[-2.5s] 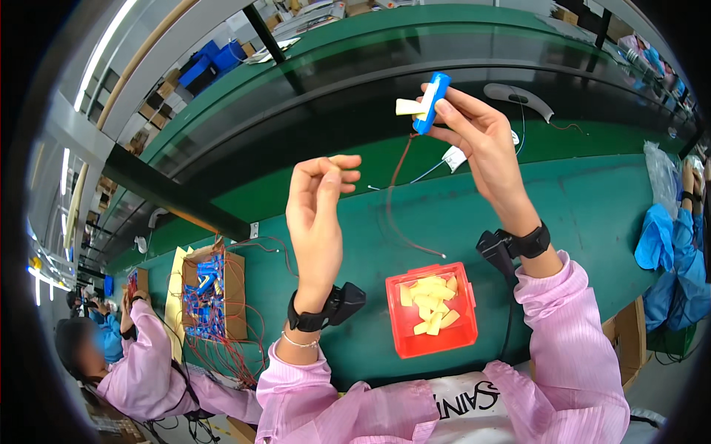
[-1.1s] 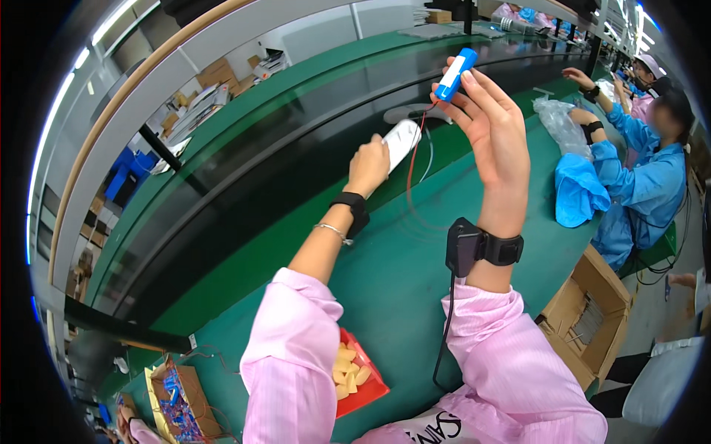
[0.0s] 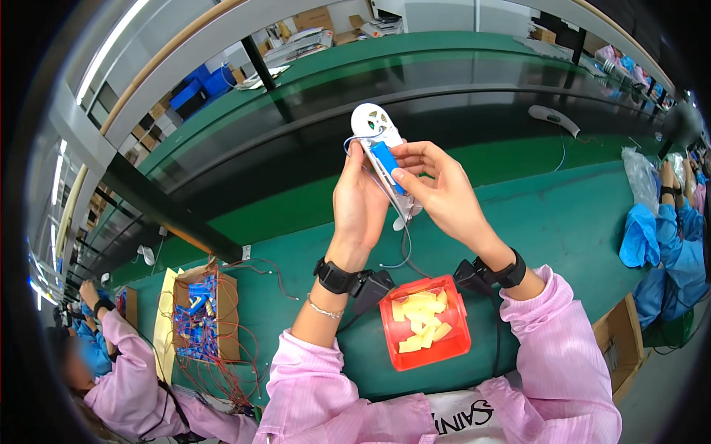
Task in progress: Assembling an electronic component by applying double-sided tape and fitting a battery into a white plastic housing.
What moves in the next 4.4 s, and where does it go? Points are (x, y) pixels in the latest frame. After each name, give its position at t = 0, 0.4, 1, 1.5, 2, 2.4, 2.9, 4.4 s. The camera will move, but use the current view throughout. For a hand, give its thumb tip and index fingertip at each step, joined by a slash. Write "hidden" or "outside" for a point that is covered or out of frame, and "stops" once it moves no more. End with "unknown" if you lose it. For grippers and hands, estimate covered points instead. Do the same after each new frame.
blue battery with red lead: (388, 166) (385, 168) (374, 172) (382, 176) (404, 148) (420, 160) (338, 135) (382, 161)
white curved plastic housing: (381, 158) (372, 162) (367, 162) (369, 161) (413, 133) (497, 144) (372, 128) (472, 119)
left hand: (350, 143)/(380, 129) (337, 147)/(366, 127) (335, 157)/(367, 135) (337, 164)/(357, 129) (351, 159)/(356, 131) (326, 141)/(344, 151) (299, 152)/(314, 153) (208, 290)/(204, 294)
right hand: (397, 171)/(394, 152) (396, 176)/(394, 155) (392, 191)/(385, 167) (387, 196)/(389, 165) (408, 172)/(401, 146) (402, 171)/(390, 158) (435, 149)/(425, 110) (479, 182)/(458, 145)

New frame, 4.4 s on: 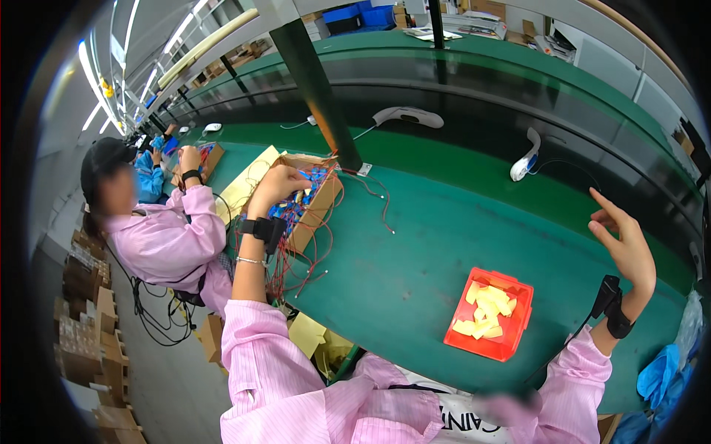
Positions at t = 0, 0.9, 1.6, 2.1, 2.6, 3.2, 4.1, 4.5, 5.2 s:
blue battery with red lead: hidden (291, 144) (588, 162) (556, 173) (553, 177) (621, 164) (676, 191) (629, 166) (544, 162)
white curved plastic housing: (409, 115) (409, 115) (409, 115) (409, 115) (409, 115) (409, 115) (548, 154) (497, 146) (525, 153)
yellow tape backing paper: hidden hidden (557, 160) (531, 173) (527, 176) (517, 215) hidden hidden hidden
left hand: (307, 183)/(299, 184) (266, 120)/(269, 124) (500, 146)/(513, 139) (526, 173)/(526, 164) (525, 177)/(522, 172) (517, 202)/(511, 202) (551, 161)/(555, 149) (490, 103)/(527, 119) (505, 127)/(535, 116)
right hand: (593, 228)/(592, 188) (587, 207)/(582, 184) (564, 162)/(555, 150) (535, 186)/(536, 166) (531, 188)/(531, 167) (620, 163)/(609, 143) (665, 193)/(659, 176) (608, 172)/(605, 151) (529, 188)/(535, 173)

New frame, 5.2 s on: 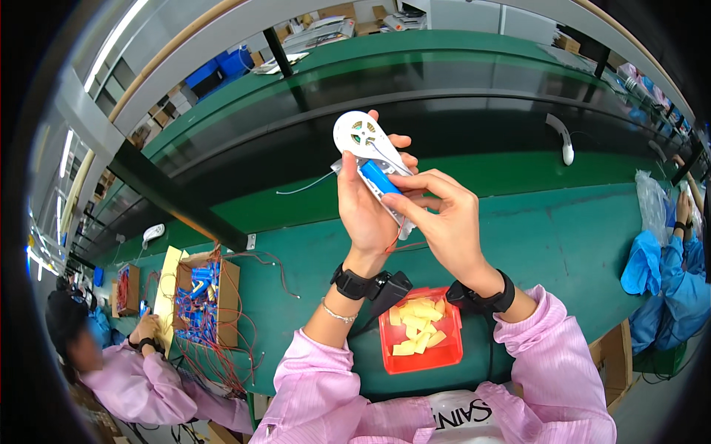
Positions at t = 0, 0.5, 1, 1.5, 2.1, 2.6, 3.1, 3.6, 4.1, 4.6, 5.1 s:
blue battery with red lead: (380, 181) (388, 177) (422, 158) (377, 122) (363, 145) (363, 145) (363, 145) (363, 145) hidden hidden hidden
white curved plastic housing: (373, 166) (373, 160) (410, 143) (378, 120) (363, 150) stops
white curved plastic housing: (261, 196) (261, 196) (261, 196) (261, 196) (261, 196) (413, 189) (344, 291) stops
blue battery with red lead: hidden hidden hidden hidden hidden hidden hidden hidden (207, 277) (332, 228) (392, 199)
yellow tape backing paper: hidden hidden hidden hidden hidden hidden hidden hidden hidden (326, 230) (384, 203)
left hand: (337, 153)/(372, 118) (337, 154)/(364, 115) (387, 145)/(382, 132) (332, 124)/(346, 128) (421, 160)/(411, 126) (375, 210)/(363, 203) (322, 311)/(311, 314) (217, 272)/(214, 276) (211, 283)/(202, 275) (325, 262)/(335, 240) (377, 200)/(373, 192)
right hand: (391, 203)/(393, 181) (392, 201)/(397, 168) (417, 183)/(415, 155) (452, 152)/(447, 112) (542, 120)/(536, 98) (536, 125)/(527, 101) (473, 147)/(457, 127) (461, 159)/(442, 140) (454, 168)/(434, 149) (370, 232)/(354, 227) (396, 205)/(386, 176)

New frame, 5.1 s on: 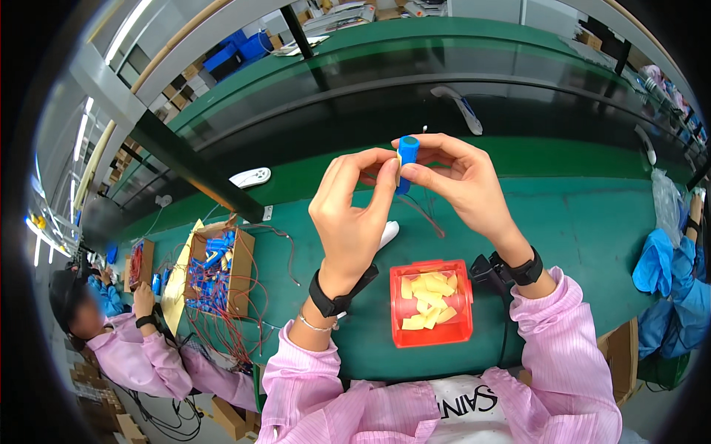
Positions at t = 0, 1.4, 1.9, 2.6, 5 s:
white curved plastic housing: (384, 235) (384, 235) (384, 235) (385, 253) (320, 139)
blue battery with red lead: (405, 164) (433, 130) (468, 105) (449, 114) hidden
yellow tape backing paper: (398, 168) (351, 174) (425, 306) hidden hidden
left hand: (391, 164)/(388, 156) (334, 176)/(344, 168) (416, 308)/(419, 304) (385, 233)/(383, 236) (300, 128)/(310, 124)
right hand: (410, 170)/(401, 143) (445, 132)/(427, 107) (480, 104)/(462, 85) (460, 120)/(443, 100) (531, 90)/(521, 74)

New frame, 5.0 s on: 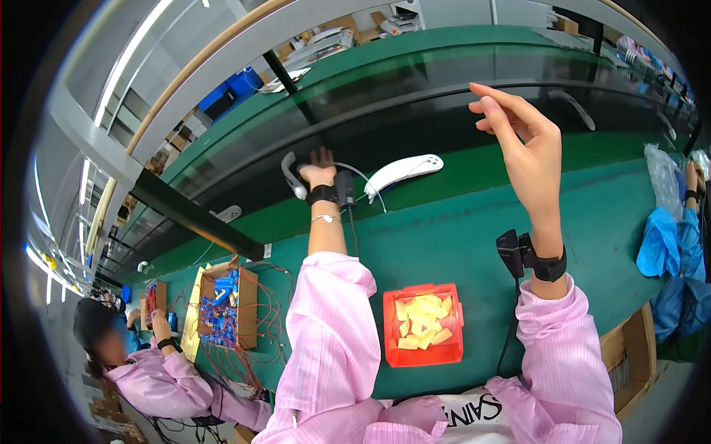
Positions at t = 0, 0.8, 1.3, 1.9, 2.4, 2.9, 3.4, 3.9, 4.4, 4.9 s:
white curved plastic housing: (401, 171) (387, 203) (367, 324) stops
blue battery with red lead: hidden hidden hidden (212, 276) (318, 223) (333, 226) (318, 238) (316, 241) (392, 163) (481, 110)
yellow tape backing paper: hidden hidden hidden hidden (364, 194) (366, 202) (359, 211) (360, 233) (361, 253) hidden
left hand: (293, 164)/(304, 159) (388, 203)/(377, 193) (347, 310)/(340, 295) (213, 270)/(209, 275) (359, 220)/(350, 201) (360, 211)/(354, 204) (351, 219)/(348, 208) (354, 217)/(347, 215) (352, 250)/(354, 247) (390, 215)/(390, 204)
right hand: (487, 103)/(476, 87) (482, 108)/(469, 94) (458, 126)/(448, 113) (437, 139)/(427, 130) (375, 194)/(356, 185) (380, 220)/(375, 190) (374, 230)/(368, 201) (370, 227)/(365, 198) (422, 142)/(405, 128) (491, 104)/(476, 95)

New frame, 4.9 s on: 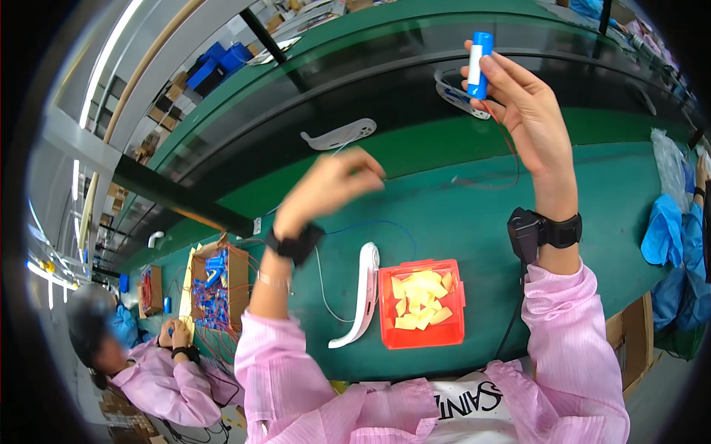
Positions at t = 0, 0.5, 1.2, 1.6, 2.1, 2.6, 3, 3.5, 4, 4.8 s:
blue battery with red lead: (480, 65) (439, 73) (301, 172) (299, 177) (313, 209) (297, 134) (300, 140) (305, 152) stops
white curved plastic housing: (339, 137) (340, 98) (320, 141) (310, 148) (334, 187) (315, 144) (295, 148) stops
blue battery with red lead: hidden hidden hidden hidden hidden hidden hidden hidden (193, 242) (366, 194)
left hand: (375, 188)/(375, 176) (336, 116)/(332, 113) (318, 169)/(356, 141) (325, 183)/(356, 148) (372, 194)/(371, 183) (301, 125)/(313, 131) (337, 161)/(343, 151) (225, 261)/(221, 261) (186, 248)/(183, 246) (327, 223)/(325, 205)
right hand: (488, 64)/(470, 55) (435, 94)/(424, 73) (359, 173)/(359, 141) (363, 187)/(357, 166) (368, 159)/(373, 115) (445, 82)/(429, 68) (434, 97)/(414, 91) (397, 132)/(383, 134) (395, 139)/(381, 139) (354, 198)/(343, 162)

